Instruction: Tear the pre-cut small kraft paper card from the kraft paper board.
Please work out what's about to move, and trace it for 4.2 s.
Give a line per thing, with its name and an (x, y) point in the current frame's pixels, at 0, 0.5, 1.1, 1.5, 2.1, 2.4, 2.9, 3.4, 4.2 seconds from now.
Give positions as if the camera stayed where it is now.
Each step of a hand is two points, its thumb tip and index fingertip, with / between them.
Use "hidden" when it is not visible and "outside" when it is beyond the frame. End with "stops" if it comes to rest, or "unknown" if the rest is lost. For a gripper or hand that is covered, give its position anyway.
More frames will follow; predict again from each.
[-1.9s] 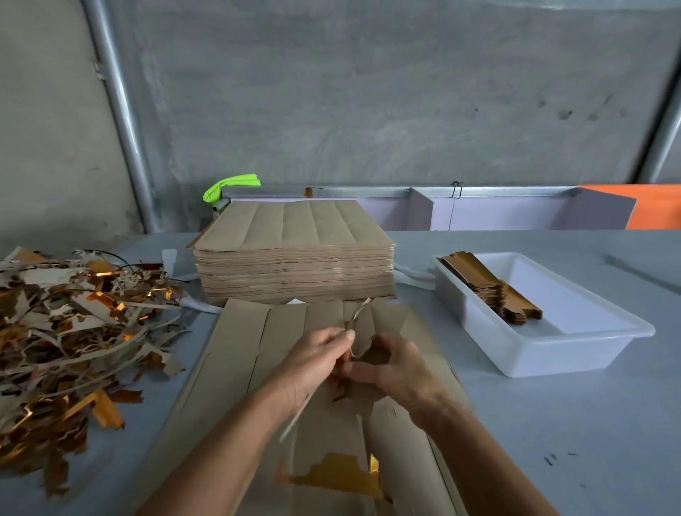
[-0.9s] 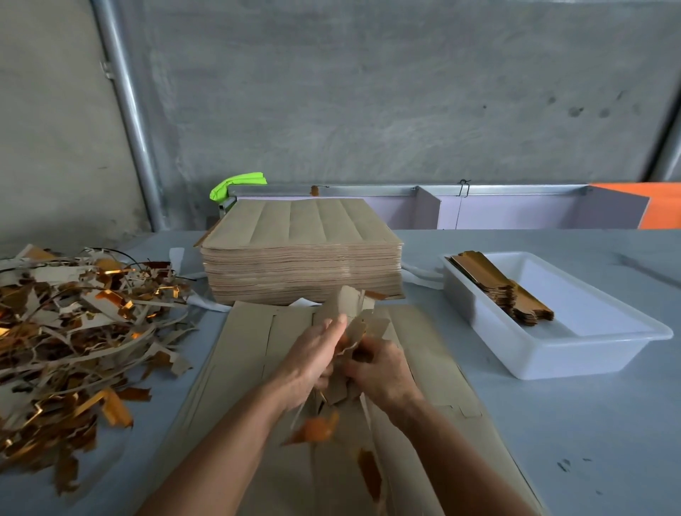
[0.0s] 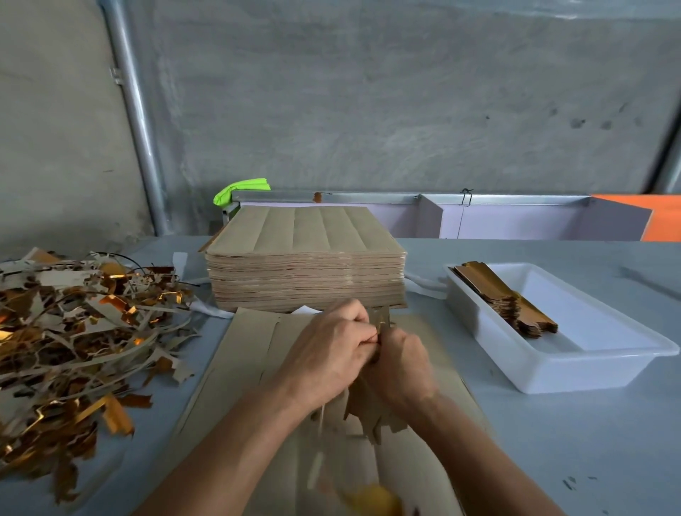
bunch of small kraft paper cards: (372, 399) (377, 353) (419, 389) (420, 381) (395, 393) (391, 425) (390, 420) (400, 391) (393, 346)
pre-cut kraft paper board with gold backing: (346, 447) (340, 453) (334, 449) (338, 442) (343, 464) (340, 478) (350, 491) (357, 486) (336, 413)
left hand: (377, 338)/(367, 344) (342, 313)/(360, 322) (347, 389)/(310, 356) (308, 347)/(316, 364) (343, 379)/(339, 365) (346, 380)/(353, 370) (361, 362)/(362, 360) (372, 364)/(369, 391) (302, 314)/(297, 312)
right hand: (369, 348)/(368, 355) (377, 352)/(374, 366) (430, 385)/(438, 334) (430, 383)/(438, 366) (419, 365)/(406, 368) (412, 380)/(404, 388) (386, 388)/(386, 379) (386, 381)/(388, 380) (389, 329)/(382, 324)

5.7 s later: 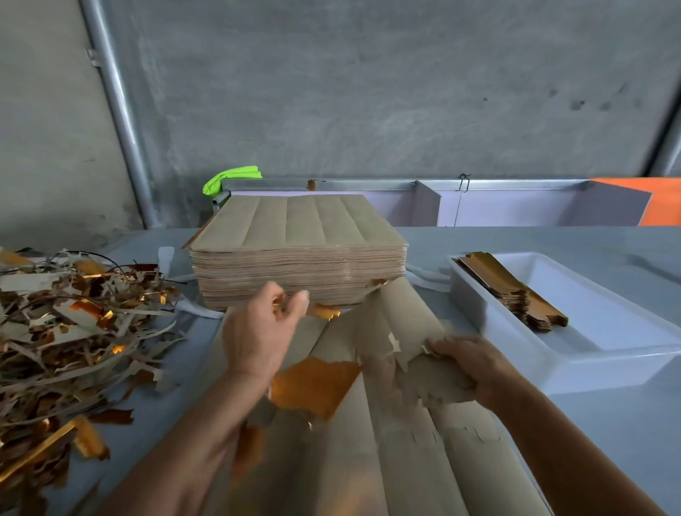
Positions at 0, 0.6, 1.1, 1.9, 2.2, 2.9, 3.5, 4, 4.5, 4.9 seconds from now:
bunch of small kraft paper cards: (426, 362) (424, 379) (414, 325) (452, 306) (475, 313) (434, 340) (467, 356) (439, 450) (468, 440) (399, 415)
pre-cut kraft paper board with gold backing: (330, 415) (351, 418) (366, 419) (359, 420) (362, 421) (360, 423) (345, 462) outside (330, 489) (327, 489)
left hand: (303, 288)/(286, 303) (372, 327)/(375, 302) (384, 320)/(388, 320) (408, 357)/(390, 338) (383, 328)/(373, 347) (401, 322)/(404, 338) (388, 317)/(383, 299) (403, 398)/(364, 332) (363, 453)/(337, 412) (352, 360)/(349, 397)
right hand: (423, 346)/(427, 353) (408, 356)/(407, 370) (401, 323)/(416, 343) (463, 297)/(466, 313) (492, 301)/(495, 315) (442, 317)/(445, 300) (455, 343)/(470, 332) (428, 438)/(440, 415) (457, 435)/(469, 409) (391, 412)/(403, 382)

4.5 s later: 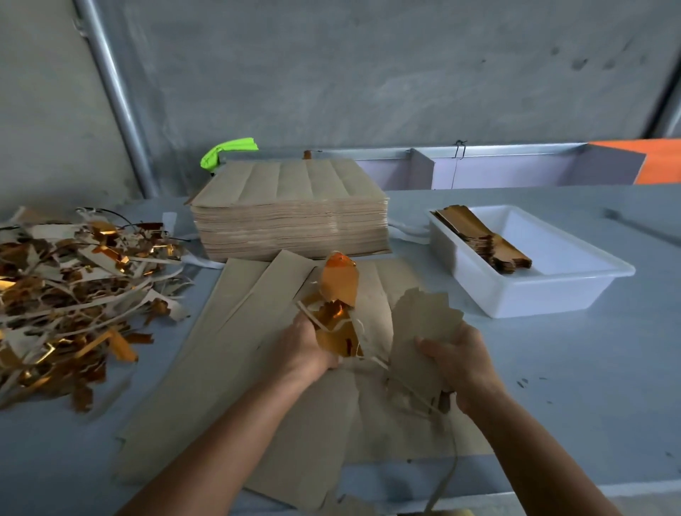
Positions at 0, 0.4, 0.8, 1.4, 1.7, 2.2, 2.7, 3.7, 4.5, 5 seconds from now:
bunch of small kraft paper cards: (424, 343) (368, 324) (353, 380) (385, 302) (382, 302) (391, 297) (438, 308) (408, 292) (412, 283) (397, 250)
pre-cut kraft paper board with gold backing: (314, 383) (309, 378) (297, 381) (320, 380) (329, 383) (341, 377) (320, 362) (346, 344) (340, 328) (349, 323)
left hand: (341, 358)/(319, 328) (329, 280)/(328, 315) (297, 338)/(301, 330) (334, 310)/(343, 290) (344, 312)/(355, 301) (360, 314)/(377, 302) (267, 303)/(276, 304) (373, 301)/(343, 288) (348, 234)/(353, 240) (368, 231)/(369, 242)
right hand: (415, 338)/(427, 322) (360, 320)/(372, 301) (347, 358)/(342, 323) (388, 283)/(387, 276) (383, 285)/(378, 286) (375, 294)/(378, 300) (437, 309)/(444, 306) (406, 291)/(413, 283) (412, 284)/(414, 273) (413, 260)/(405, 246)

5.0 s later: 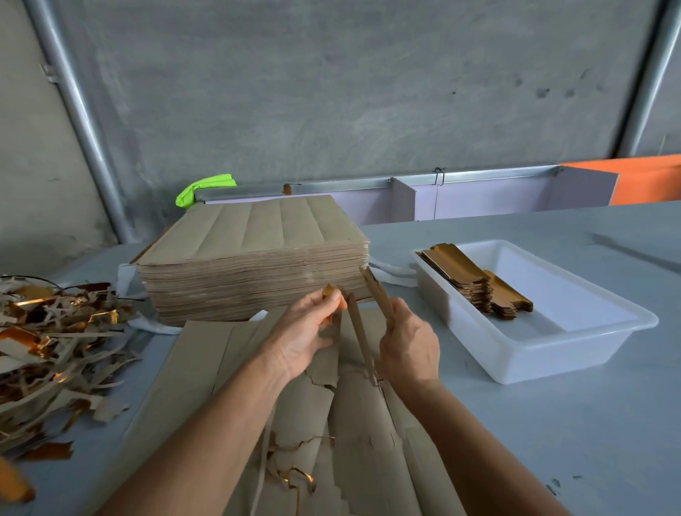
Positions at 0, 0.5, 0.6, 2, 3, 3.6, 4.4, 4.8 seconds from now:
bunch of small kraft paper cards: (381, 309) (361, 333) (364, 335) (361, 337) (338, 352) (377, 335) (368, 312) (412, 310)
pre-cut kraft paper board with gold backing: (325, 420) (316, 431) (308, 440) (312, 448) (281, 449) (294, 465) (307, 480) (309, 482)
left hand: (343, 294)/(345, 309) (323, 285)/(329, 301) (317, 289)/(325, 302) (287, 265)/(283, 289) (254, 324)/(244, 331) (279, 344)/(253, 333) (325, 455)/(319, 430) (283, 381)/(268, 390)
right hand: (401, 321)/(390, 303) (346, 312)/(342, 311) (359, 328)/(354, 327) (364, 330)/(368, 268) (333, 346)/(339, 326) (374, 332)/(385, 317) (367, 312)/(376, 294) (411, 306)/(422, 288)

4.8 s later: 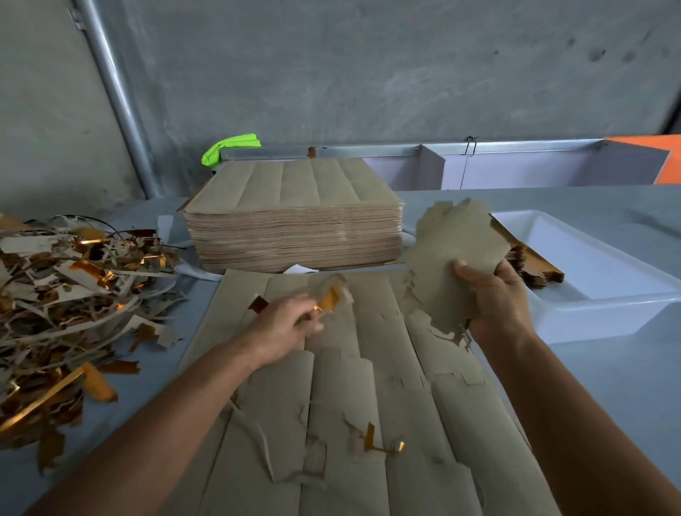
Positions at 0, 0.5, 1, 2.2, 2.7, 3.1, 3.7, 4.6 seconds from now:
bunch of small kraft paper cards: (452, 266) (435, 303) (440, 310) (428, 342) (438, 372) (512, 356) (431, 275) (447, 299)
pre-cut kraft paper board with gold backing: (346, 410) (339, 423) (335, 446) (328, 418) (338, 428) (360, 433) (375, 444) (381, 449)
left hand: (323, 325)/(311, 330) (276, 329)/(301, 300) (330, 426)/(332, 358) (288, 292)/(281, 285) (320, 330)/(315, 325) (322, 342)/(316, 332) (354, 332)/(361, 327) (381, 371)/(358, 332)
right hand: (451, 262)/(464, 246) (433, 295)/(447, 280) (441, 303)/(453, 287) (413, 324)/(397, 335) (411, 363)/(416, 362) (516, 324)/(524, 328) (429, 262)/(429, 272) (461, 284)/(469, 278)

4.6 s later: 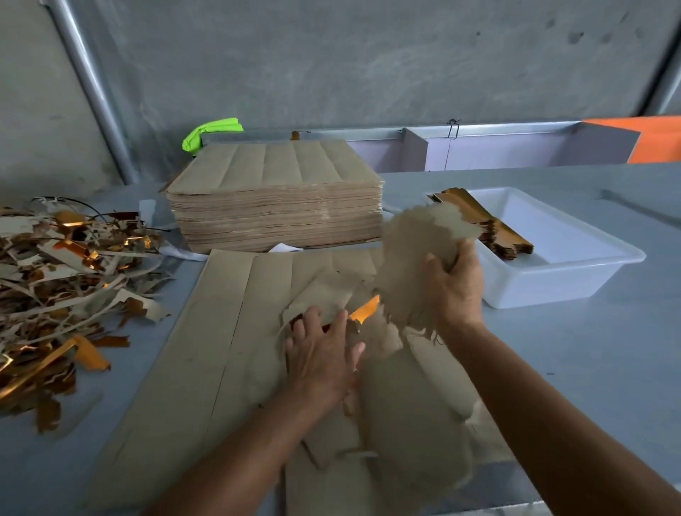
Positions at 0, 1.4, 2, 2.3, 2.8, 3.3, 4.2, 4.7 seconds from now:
bunch of small kraft paper cards: (420, 266) (415, 303) (369, 326) (394, 307) (428, 295) (458, 277) (398, 296) (401, 270)
pre-cut kraft paper board with gold backing: (362, 404) (332, 392) (315, 381) (315, 370) (307, 346) (279, 327) (290, 369) (289, 326)
left hand: (361, 335)/(340, 301) (341, 373)/(326, 357) (307, 298)/(320, 298) (309, 319)/(320, 326) (344, 331)/(337, 317) (327, 352)/(336, 352) (271, 309)/(217, 286) (273, 232)/(270, 203)
right hand: (432, 251)/(440, 246) (423, 293)/(407, 279) (360, 305)/(367, 316) (395, 298)/(397, 313) (433, 280)/(432, 287) (470, 260)/(473, 273) (410, 275)/(423, 254) (412, 254)/(395, 232)

